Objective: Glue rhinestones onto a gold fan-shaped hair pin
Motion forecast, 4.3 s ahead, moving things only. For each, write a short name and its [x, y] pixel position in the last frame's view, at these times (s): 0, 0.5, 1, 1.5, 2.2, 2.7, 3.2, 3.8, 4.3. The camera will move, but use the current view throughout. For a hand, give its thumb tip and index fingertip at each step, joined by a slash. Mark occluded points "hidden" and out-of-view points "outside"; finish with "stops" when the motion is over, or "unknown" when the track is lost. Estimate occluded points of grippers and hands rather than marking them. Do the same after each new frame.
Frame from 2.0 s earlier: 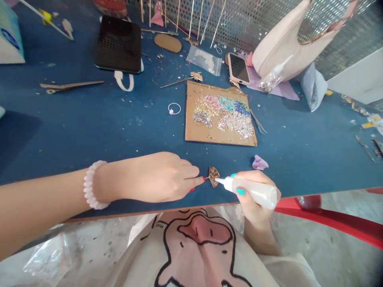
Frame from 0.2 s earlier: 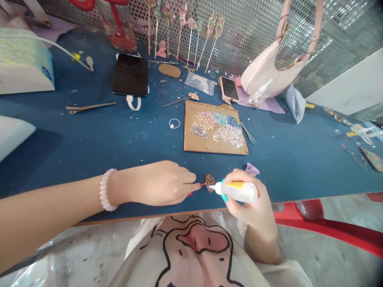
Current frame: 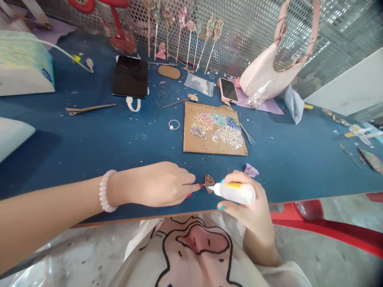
white glue bottle with yellow label: [235, 191] [237, 192] [246, 189] [245, 189] [243, 189] [243, 190] stops
right hand: [215, 200]/[224, 187] [218, 193]/[222, 188] [238, 184]/[233, 183] [236, 186]/[230, 182] [233, 187]/[228, 183] [233, 187]/[229, 183] [233, 188]/[229, 184] stops

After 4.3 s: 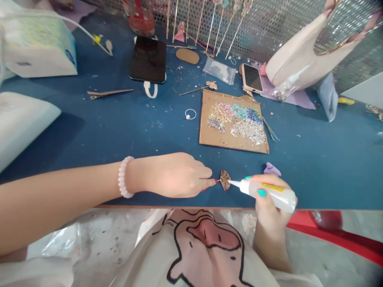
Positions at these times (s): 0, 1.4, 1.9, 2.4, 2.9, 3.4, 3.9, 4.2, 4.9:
white glue bottle with yellow label: [269, 193] [270, 192] [270, 193] [270, 194] [266, 197] [264, 208] [265, 206] [271, 198] [267, 195]
left hand: [205, 187]/[215, 186] [204, 186]/[216, 186] [204, 186]/[216, 185] [204, 186]/[214, 183] [204, 186]/[215, 183] [191, 187]/[215, 196] [200, 187]/[217, 187] stops

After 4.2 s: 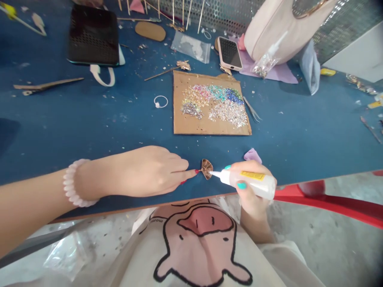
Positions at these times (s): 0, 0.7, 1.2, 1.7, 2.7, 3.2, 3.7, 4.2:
white glue bottle with yellow label: [249, 181] [245, 178] [247, 179] [269, 178] [347, 214] [296, 198] [244, 181] [243, 182]
small purple cloth scrap: [253, 155] [253, 155] [253, 155] [253, 155] [286, 199] hidden hidden hidden
left hand: [181, 181]/[199, 177] [181, 179]/[197, 177] [179, 178]/[197, 178] [179, 180]/[196, 176] [175, 180]/[197, 182] [176, 180]/[197, 182] [179, 181]/[193, 177] [174, 182]/[195, 189]
right hand: [234, 180]/[230, 172] [231, 175]/[226, 172] [240, 177]/[231, 171] [257, 192]/[248, 159] [304, 201]/[315, 192] unknown

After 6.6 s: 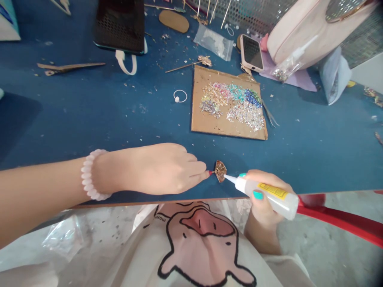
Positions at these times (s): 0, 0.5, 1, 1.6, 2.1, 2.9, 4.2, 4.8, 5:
white glue bottle with yellow label: [268, 195] [266, 192] [265, 188] [263, 186] [263, 188] [263, 187] [260, 186] [263, 166] [258, 157]
left hand: [185, 180]/[213, 187] [193, 180]/[212, 182] [194, 178]/[209, 177] [193, 177]/[208, 174] [194, 178]/[209, 173] [193, 178]/[208, 174] [195, 177]/[208, 174] [195, 166]/[208, 166] [194, 164]/[207, 164]
right hand: [253, 188]/[242, 180] [249, 186]/[242, 183] [247, 180]/[243, 181] [246, 178]/[243, 180] [248, 180]/[242, 182] [246, 188]/[240, 176] [237, 186]/[239, 176] [239, 173]/[239, 163] [236, 166]/[234, 160]

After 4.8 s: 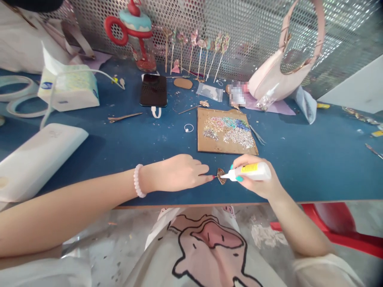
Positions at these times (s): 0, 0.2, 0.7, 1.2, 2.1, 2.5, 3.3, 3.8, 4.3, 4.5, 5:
right hand: [234, 178]/[234, 171] [231, 173]/[231, 170] [232, 175]/[229, 173] [232, 174]/[228, 172] [233, 173]/[227, 171] [232, 174]/[227, 171] [232, 177]/[229, 176] [231, 181]/[229, 179] stops

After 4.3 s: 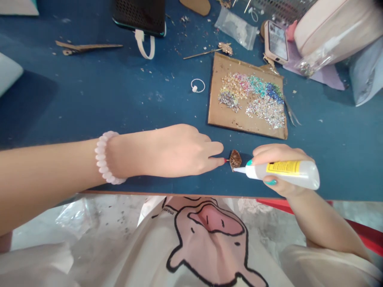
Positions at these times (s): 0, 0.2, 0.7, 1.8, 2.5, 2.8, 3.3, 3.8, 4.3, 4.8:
white glue bottle with yellow label: [282, 171] [284, 174] [286, 172] [285, 172] [287, 171] [288, 165] [294, 155] [282, 152] [286, 149] [314, 142]
left hand: [204, 159]/[223, 164] [200, 160]/[222, 168] [201, 160]/[226, 168] [206, 159]/[222, 163] [211, 159]/[222, 164] [210, 159]/[223, 164] [211, 159]/[222, 166] stops
right hand: [257, 181]/[251, 170] [257, 181]/[251, 170] [258, 179]/[254, 169] [256, 179]/[254, 170] [263, 179]/[254, 166] [263, 176]/[255, 156] [267, 154]/[266, 147] [257, 152]/[260, 144] [261, 147]/[264, 145] [304, 144]/[283, 142]

